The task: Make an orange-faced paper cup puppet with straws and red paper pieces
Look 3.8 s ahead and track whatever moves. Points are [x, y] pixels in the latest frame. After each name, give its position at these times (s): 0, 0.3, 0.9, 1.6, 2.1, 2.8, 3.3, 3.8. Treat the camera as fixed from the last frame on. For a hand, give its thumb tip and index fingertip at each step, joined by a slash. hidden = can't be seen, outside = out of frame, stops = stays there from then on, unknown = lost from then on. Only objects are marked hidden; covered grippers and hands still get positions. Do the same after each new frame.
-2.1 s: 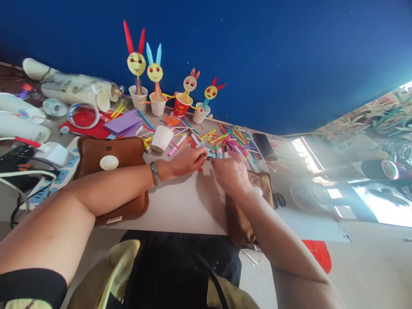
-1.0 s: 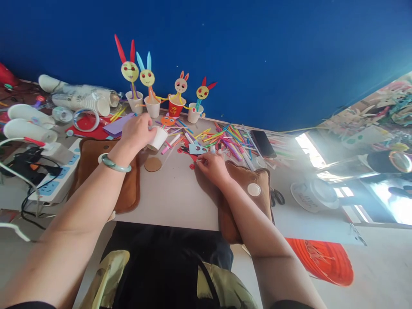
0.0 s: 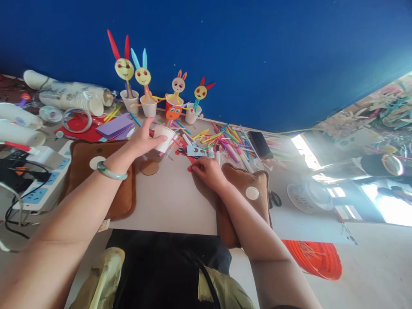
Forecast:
orange-faced paper cup puppet: [166, 132] [180, 139] [191, 147] [179, 154] [179, 155] [181, 151] [181, 149] [178, 154]
small red paper piece: [192, 163] [194, 160] [197, 156] [190, 162] [190, 161] [193, 159] [192, 160] [190, 161]
left hand: [165, 139]/[156, 119] [179, 147]/[169, 122] [185, 148]/[167, 119] [182, 167]/[181, 153] [183, 163]/[184, 155] [185, 162]/[173, 157] [186, 165]/[175, 153] [183, 151]/[170, 141]
right hand: [194, 167]/[192, 168] [193, 162]/[195, 155] [198, 156]/[196, 155] [192, 163]/[188, 162] [190, 163]/[190, 162] [192, 160]/[194, 159] [193, 159]/[192, 160] [193, 161]/[190, 161]

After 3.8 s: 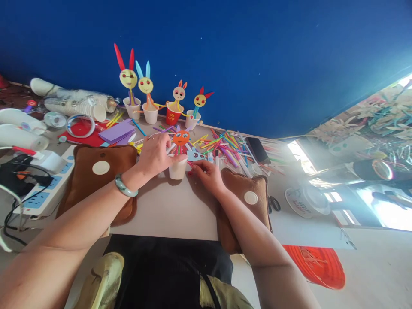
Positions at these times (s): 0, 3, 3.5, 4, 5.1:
orange-faced paper cup puppet: [179, 159] hidden hidden [165, 156] [165, 156]
black hot glue gun: hidden outside [233, 162] [217, 171] [221, 169]
left hand: [184, 156]/[171, 146] [185, 169]/[184, 166] [175, 166]/[184, 160] unknown
right hand: [193, 165]/[190, 165] outside/[29, 131] [207, 166]/[211, 171] [202, 175]/[200, 180] [207, 172]/[204, 181]

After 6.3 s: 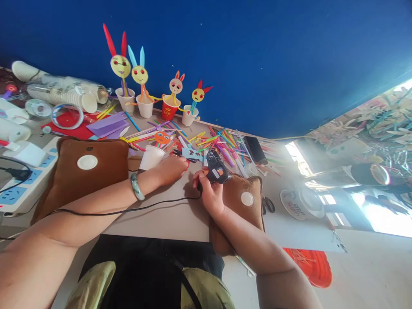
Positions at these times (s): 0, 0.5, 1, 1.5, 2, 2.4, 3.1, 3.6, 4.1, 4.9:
black hot glue gun: [215, 168] [214, 168] [214, 167] [214, 167] [214, 167] [214, 167] [217, 168] [218, 170] [217, 170] [206, 174]
small red paper piece: [187, 163] [187, 163] [186, 165] [187, 165] [187, 163] [190, 163] [196, 164] [198, 170] [195, 171] [189, 154]
left hand: [185, 169]/[182, 172] [181, 174]/[182, 169] [185, 171]/[184, 168] [187, 169]/[183, 170] [186, 167]/[182, 171] [186, 168]/[183, 170] [194, 165]/[195, 165] [197, 172]/[196, 174] [193, 171]/[191, 172] [188, 157]/[187, 160]
right hand: [201, 170]/[198, 177] [199, 171]/[198, 177] [199, 170]/[201, 173] [199, 170]/[200, 174] [198, 170]/[200, 174] [198, 170]/[200, 173] [196, 171]/[203, 170] [198, 170]/[204, 171] [197, 172]/[203, 172] [195, 179]/[193, 181]

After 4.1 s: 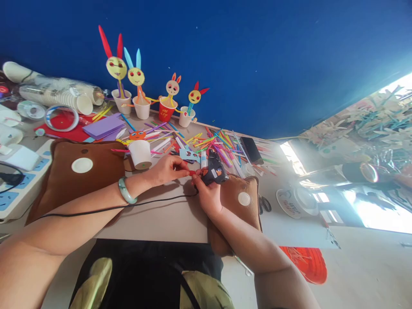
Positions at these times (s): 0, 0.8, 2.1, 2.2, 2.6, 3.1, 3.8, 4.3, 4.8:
black hot glue gun: [214, 171] [202, 175] [200, 174] [200, 174] [201, 174] [200, 175] [202, 170] [166, 177] [166, 177]
small red paper piece: [192, 173] [187, 156] [187, 156] [187, 156] [187, 156] [188, 156] [183, 145] [173, 140] [175, 151]
left hand: [191, 172]/[189, 173] [186, 158]/[185, 161] [187, 159]/[184, 163] [187, 158]/[184, 163] [187, 158]/[184, 163] [187, 158]/[184, 163] [181, 148]/[179, 151] [171, 142]/[169, 146] [165, 154]/[166, 158]
right hand: [194, 173]/[201, 173] [192, 180]/[191, 182] [190, 179]/[188, 190] [190, 179]/[189, 190] [191, 179]/[189, 190] [190, 179]/[189, 189] [190, 179]/[194, 176] [181, 181]/[184, 181] [182, 153]/[185, 159]

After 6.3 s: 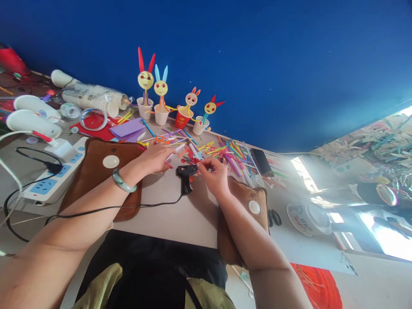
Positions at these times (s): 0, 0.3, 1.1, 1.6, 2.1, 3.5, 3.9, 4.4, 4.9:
orange-faced paper cup puppet: [160, 148] [162, 146] [178, 142] [176, 145] [174, 147] [176, 149] [178, 149] stops
left hand: [171, 164]/[176, 156] [168, 160]/[174, 158] [181, 157]/[189, 151] [184, 161]/[184, 162] [190, 160]/[188, 160] [190, 160]/[194, 150] [189, 161]/[194, 145] stops

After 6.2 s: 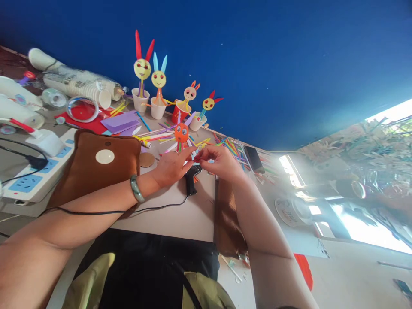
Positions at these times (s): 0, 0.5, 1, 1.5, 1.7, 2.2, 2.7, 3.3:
right hand: [202, 163]/[205, 164] [201, 162]/[202, 162] [198, 162]/[201, 163] [198, 162]/[201, 160] [196, 163]/[199, 152] [193, 161]/[194, 160] stops

